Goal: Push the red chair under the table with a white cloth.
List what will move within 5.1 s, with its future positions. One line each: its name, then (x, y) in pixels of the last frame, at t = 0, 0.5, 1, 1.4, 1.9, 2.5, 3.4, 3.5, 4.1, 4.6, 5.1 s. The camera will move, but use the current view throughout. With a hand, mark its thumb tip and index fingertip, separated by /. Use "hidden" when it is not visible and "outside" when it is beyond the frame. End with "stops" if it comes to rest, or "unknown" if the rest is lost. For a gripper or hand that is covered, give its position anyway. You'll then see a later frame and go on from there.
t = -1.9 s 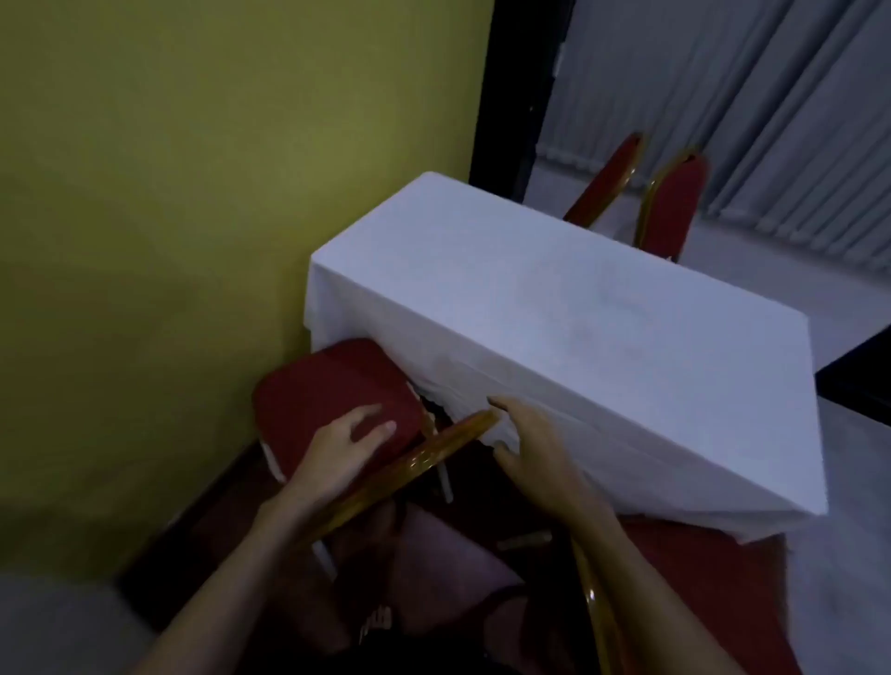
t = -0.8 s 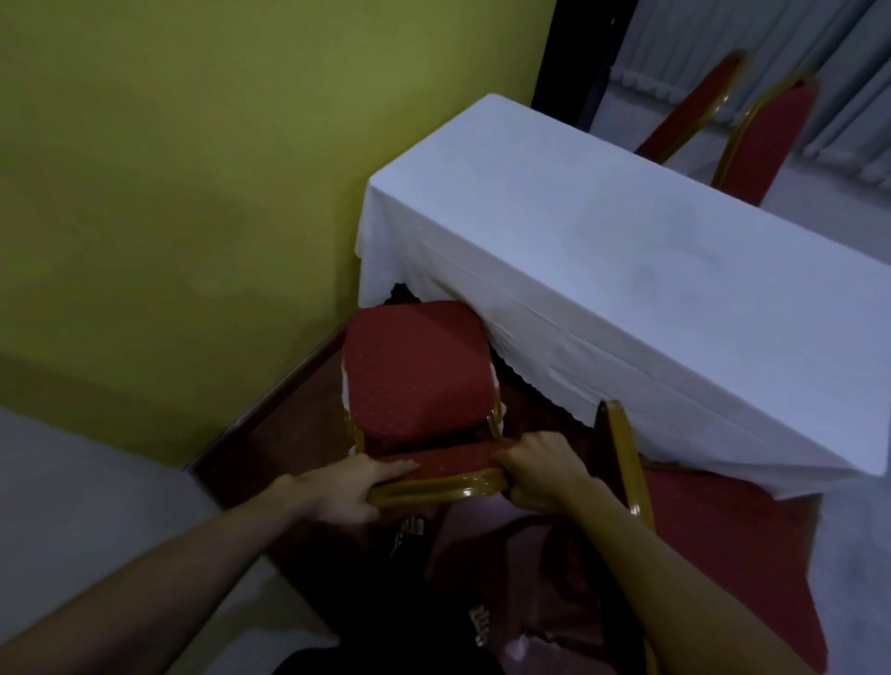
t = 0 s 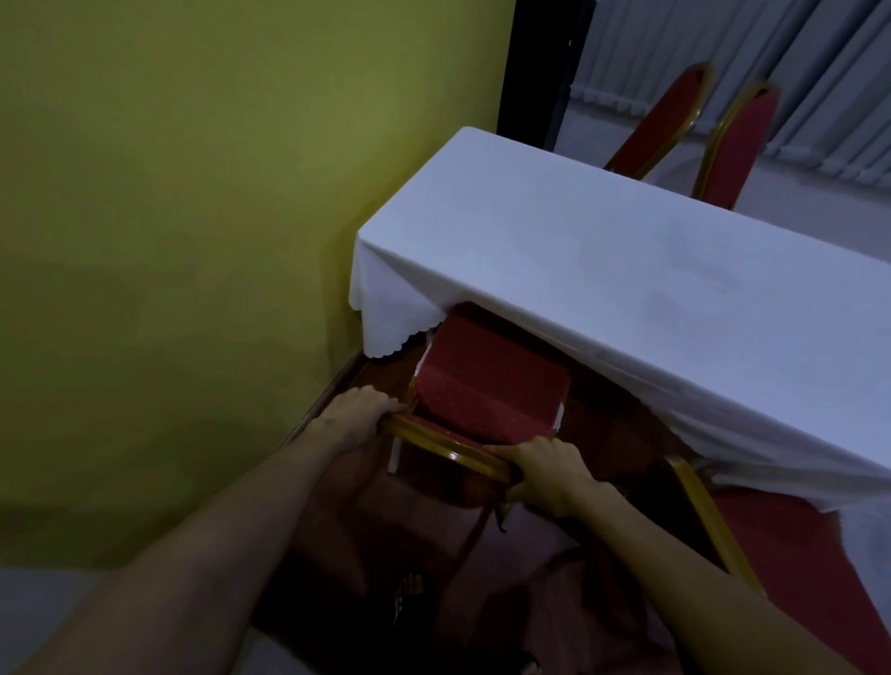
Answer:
red chair with gold frame: (473, 409) (453, 373) (444, 373) (439, 373) (448, 383) stops
red chair with gold frame: (773, 564) (773, 564) (773, 564) (773, 564) (773, 564) (773, 564) (687, 642) (681, 666) (640, 571) (642, 478) (630, 456)
left hand: (372, 415)/(408, 400) (354, 359)/(393, 352) (327, 349)/(357, 340) (318, 349)/(350, 340) (440, 354)/(472, 331) (684, 535)/(741, 506) outside outside outside (696, 609)/(705, 592) (664, 537)/(674, 531)
right hand: (502, 490)/(475, 440) (477, 422)/(450, 381) (436, 418)/(422, 378) (419, 422)/(426, 378) (535, 431)/(565, 392) (819, 612)/(796, 572) outside outside outside (812, 674)/(746, 609) (758, 590)/(708, 532)

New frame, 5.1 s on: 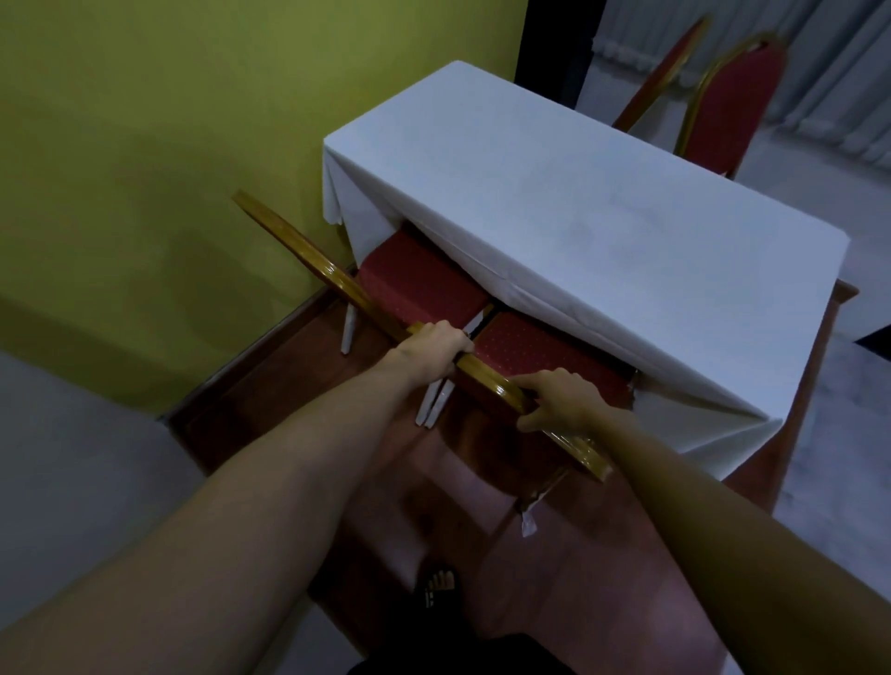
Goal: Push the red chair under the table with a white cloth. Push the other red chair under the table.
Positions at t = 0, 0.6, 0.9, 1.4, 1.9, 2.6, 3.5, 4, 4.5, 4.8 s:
red chair with gold frame: (529, 373) (527, 368) (524, 368) (522, 368) (612, 210) stops
left hand: (448, 366)/(461, 366) (454, 370)/(461, 368) (455, 367)/(465, 367) (451, 368)/(474, 362) (585, 320)/(569, 287) outside/(872, 273) outside outside outside/(867, 27) (852, 17)/(829, 8)
right hand: (513, 419)/(495, 377) (517, 423)/(496, 379) (517, 425)/(497, 381) (509, 422)/(511, 381) (690, 344)/(711, 323) outside outside outside outside outside

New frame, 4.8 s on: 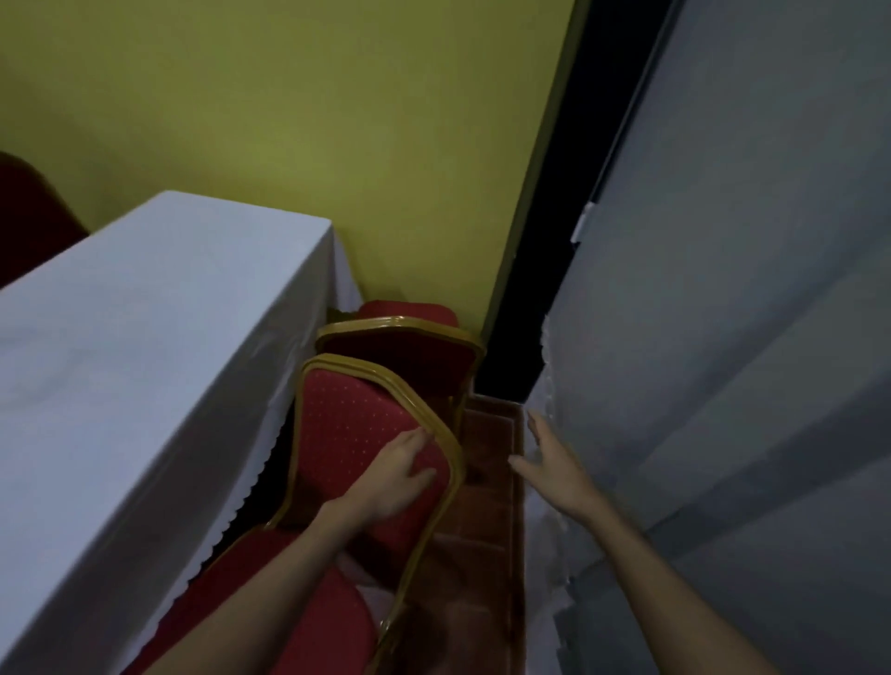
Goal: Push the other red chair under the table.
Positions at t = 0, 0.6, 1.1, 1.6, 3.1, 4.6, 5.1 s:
red chair with gold frame: (406, 351) (406, 351) (405, 334) (410, 348) (344, 343) (332, 357) (332, 357)
red chair with gold frame: (327, 536) (327, 536) (327, 536) (327, 536) (327, 536) (337, 528) (373, 492)
left hand: (433, 465)/(432, 421) (385, 351)/(368, 322) (368, 331)/(371, 327) (417, 346)/(412, 348) (404, 283)/(392, 276) (445, 408)/(395, 402) (501, 431)/(457, 402)
right hand: (506, 454)/(529, 402) (434, 342)/(436, 305) (441, 339)/(419, 335) (479, 341)/(447, 342) (415, 246)/(396, 255) (368, 362)/(360, 377) (452, 360)/(444, 364)

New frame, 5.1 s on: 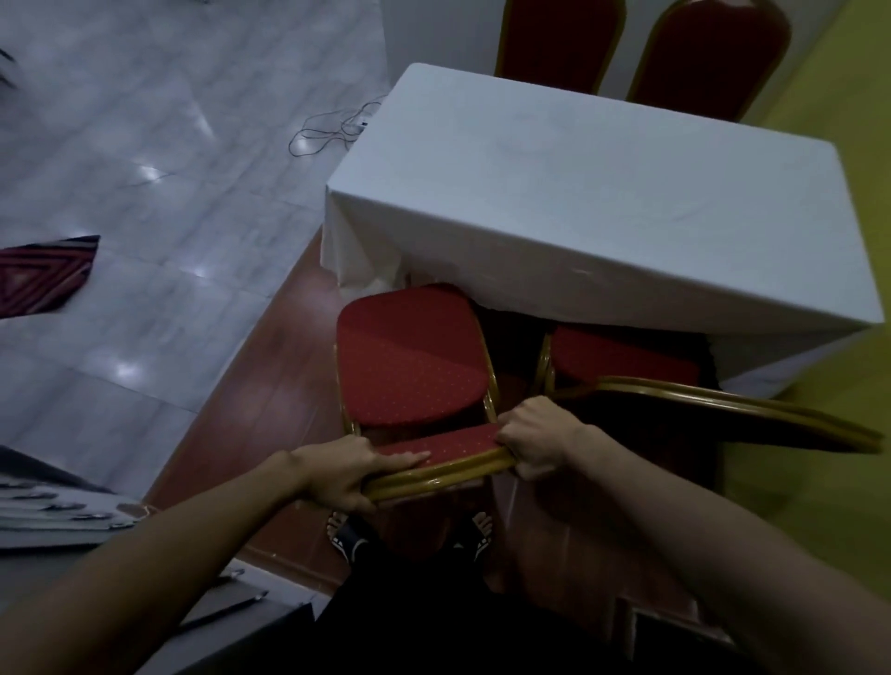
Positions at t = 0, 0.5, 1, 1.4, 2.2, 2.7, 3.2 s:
red chair with gold frame: (425, 401) (447, 373) (452, 317) (438, 314) (425, 317) (438, 299) (439, 302)
left hand: (382, 502)/(433, 443) (342, 393)/(398, 376) (365, 315)/(376, 308) (356, 311)/(367, 305) (361, 320)/(366, 313) (375, 298)/(383, 292) (376, 301)/(380, 296)
right hand: (519, 457)/(520, 448) (479, 450)/(496, 432) (487, 357)/(478, 339) (475, 358)/(464, 332) (484, 362)/(475, 334) (504, 331)/(498, 313) (494, 337)/(493, 326)

